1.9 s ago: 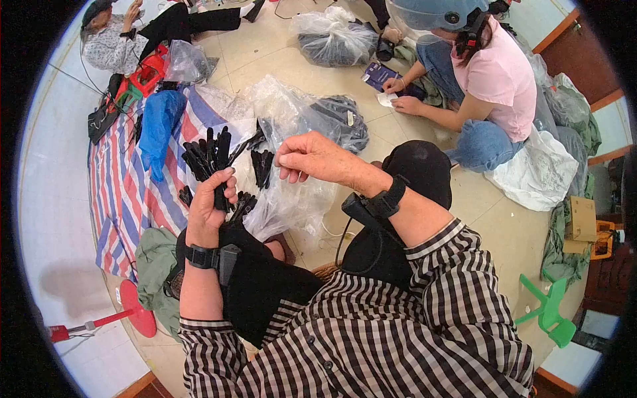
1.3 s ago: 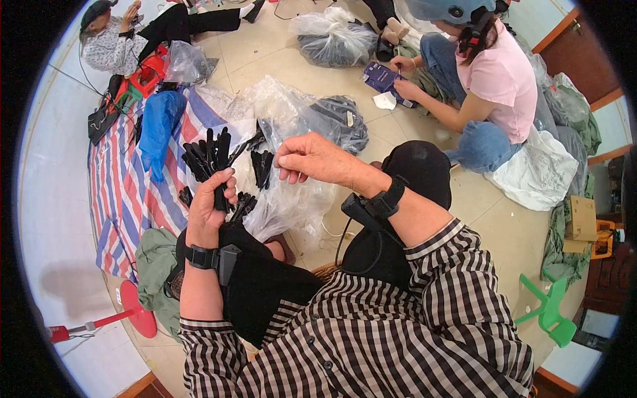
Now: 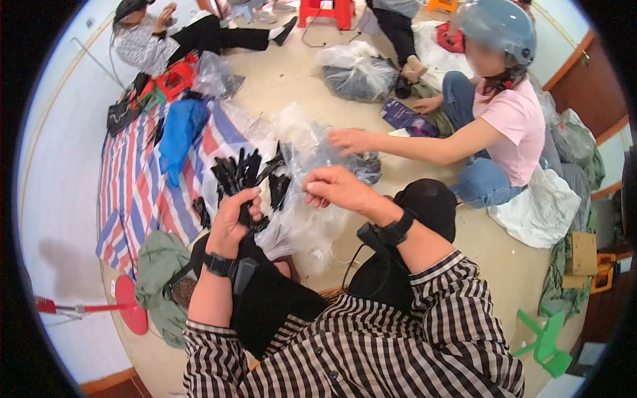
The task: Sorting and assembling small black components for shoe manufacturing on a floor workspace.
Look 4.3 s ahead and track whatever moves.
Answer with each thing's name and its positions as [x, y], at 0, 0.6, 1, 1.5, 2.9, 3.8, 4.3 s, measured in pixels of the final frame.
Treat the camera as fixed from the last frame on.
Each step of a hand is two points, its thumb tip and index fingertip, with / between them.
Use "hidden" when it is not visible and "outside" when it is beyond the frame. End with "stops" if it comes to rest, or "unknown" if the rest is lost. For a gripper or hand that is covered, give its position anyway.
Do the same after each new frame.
large bundle of black buckled straps: [238, 181] [218, 176] [164, 187] [169, 197] [260, 160] [304, 191] [303, 197]
left hand: [255, 190]/[257, 192] [235, 181]/[238, 184] [178, 189]/[181, 190] [181, 197]/[185, 199] [284, 160]/[285, 167] [322, 211]/[317, 218] [311, 212]/[313, 218]
right hand: [309, 186]/[307, 194] [309, 192]/[308, 199] [305, 208]/[305, 214] [343, 144]/[337, 149] [317, 161]/[312, 164] [301, 169]/[296, 152] [296, 172]/[289, 173]

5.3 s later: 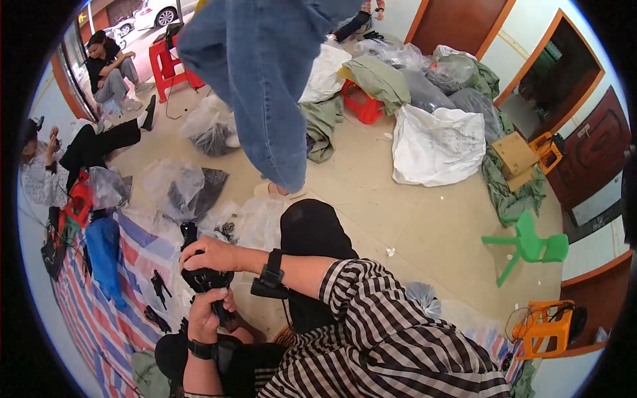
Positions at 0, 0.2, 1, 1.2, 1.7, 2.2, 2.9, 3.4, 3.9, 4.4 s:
large bundle of black buckled straps: [209, 279] [208, 279] [215, 269] [215, 271] [195, 265] [149, 277] [118, 291] [121, 284] [123, 281] [121, 286]
clear plastic bag of metal buckles: [251, 223] [251, 223] [251, 223] [251, 223] [251, 223] [251, 223] [250, 231] [257, 229] [256, 239] [259, 258]
left hand: [221, 290]/[224, 294] [219, 291]/[223, 304] [237, 280]/[231, 282] [238, 284]/[233, 283] [217, 274]/[216, 282] [169, 279]/[177, 289] [131, 292]/[138, 301] stops
right hand: [189, 269]/[185, 269] [189, 264]/[184, 265] [200, 248]/[192, 250] [201, 254]/[193, 257] [205, 211]/[199, 212] [218, 208]/[214, 210] [272, 238]/[281, 218] [280, 250]/[267, 235] [278, 265]/[279, 264] [272, 297]/[273, 295]

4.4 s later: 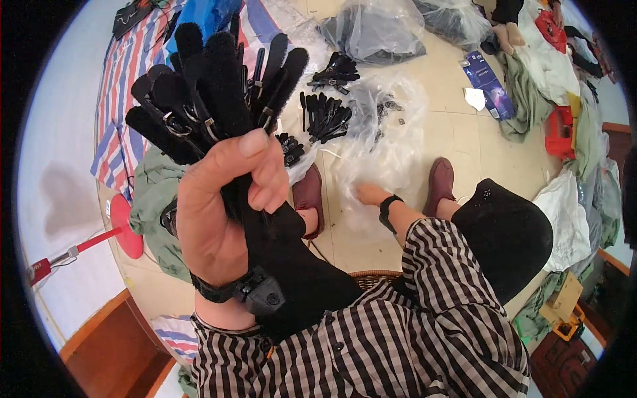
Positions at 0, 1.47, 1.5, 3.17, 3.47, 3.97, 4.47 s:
large bundle of black buckled straps: [219, 109] [232, 124] [216, 131] [242, 117] [247, 101] [248, 116] [252, 111]
clear plastic bag of metal buckles: [381, 149] [368, 178] [357, 182] [391, 181] [372, 182] [361, 184] [364, 183]
left hand: [244, 129]/[252, 168] [250, 127]/[271, 142] [241, 133]/[267, 138] [264, 122]/[271, 142] [280, 122]/[285, 148] [287, 147]/[284, 171] [285, 136]/[287, 156]
right hand: [359, 194]/[360, 192] [401, 198]/[407, 196] [390, 189]/[397, 190] [470, 165]/[473, 165] [418, 159]/[414, 138] [392, 160]/[393, 150] [393, 179]/[390, 170]

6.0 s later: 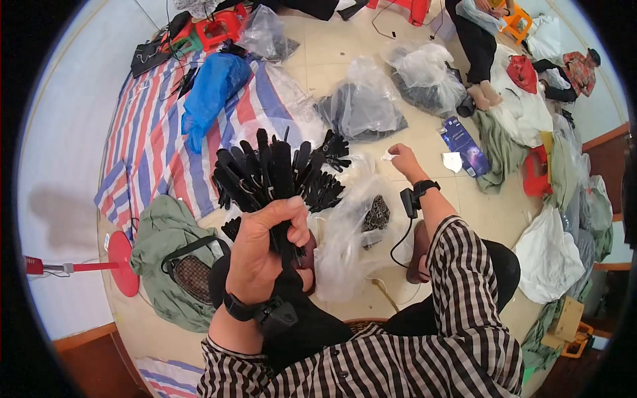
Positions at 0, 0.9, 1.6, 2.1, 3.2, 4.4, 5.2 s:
large bundle of black buckled straps: [269, 184] [279, 177] [313, 192] [356, 219] [418, 235] [258, 200] [281, 161]
left hand: [291, 198]/[295, 215] [300, 192]/[301, 201] [334, 213]/[332, 218] [367, 259]/[359, 263] [425, 276]/[417, 284] [269, 214]/[266, 221] [282, 176]/[277, 176]
right hand: [394, 159]/[388, 151] [390, 178]/[385, 171] [370, 245]/[362, 229] [375, 247]/[366, 179] [467, 174]/[429, 160] [394, 225]/[385, 220] [394, 225]/[392, 224]

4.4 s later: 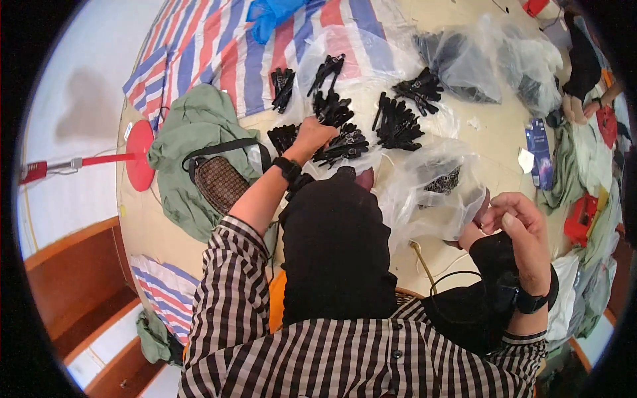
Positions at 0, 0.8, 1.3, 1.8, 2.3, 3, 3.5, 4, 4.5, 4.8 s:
large bundle of black buckled straps: [329, 111] [363, 79] [380, 59] [380, 73] [381, 74] [381, 70] [376, 73] stops
small bundle of black buckled straps: [326, 73] [326, 73] [326, 73] [326, 73] [326, 73] [326, 73] [326, 73] [333, 68] [320, 62] [319, 61]
left hand: [336, 132]/[331, 138] [360, 95]/[353, 92] [372, 73]/[366, 67] [375, 87]/[366, 73] [380, 89]/[366, 61] [376, 85]/[366, 61] [365, 86]/[352, 64] [338, 81]/[323, 73] [317, 72]/[313, 70] [321, 70]/[318, 69]
right hand: [509, 216]/[496, 203] [503, 214]/[493, 208] [506, 204]/[496, 210] [501, 202]/[493, 206] [497, 201]/[489, 204] [494, 203]/[486, 205] stops

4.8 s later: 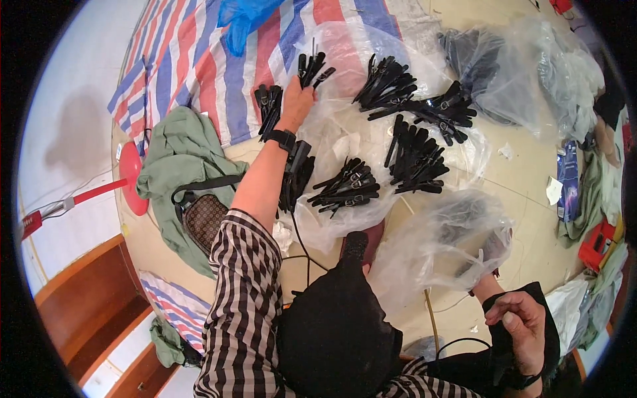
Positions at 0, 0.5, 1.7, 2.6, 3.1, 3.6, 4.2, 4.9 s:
small bundle of black buckled straps: [311, 73] [300, 105] [321, 99] [321, 98] [317, 96] [311, 110] [314, 105] [313, 99]
left hand: [314, 85]/[311, 83] [309, 116]/[309, 113] [325, 119]/[312, 109] [327, 112]/[318, 112] [327, 104]/[322, 104] [307, 127]/[302, 125] [314, 122]/[305, 123] [319, 116]/[314, 117]
right hand: [509, 313]/[502, 303] [508, 321]/[500, 312] [498, 321]/[492, 310] [496, 318]/[491, 307] [494, 318]/[490, 309] [494, 311]/[490, 301] [493, 314]/[488, 305] [491, 315]/[487, 304]

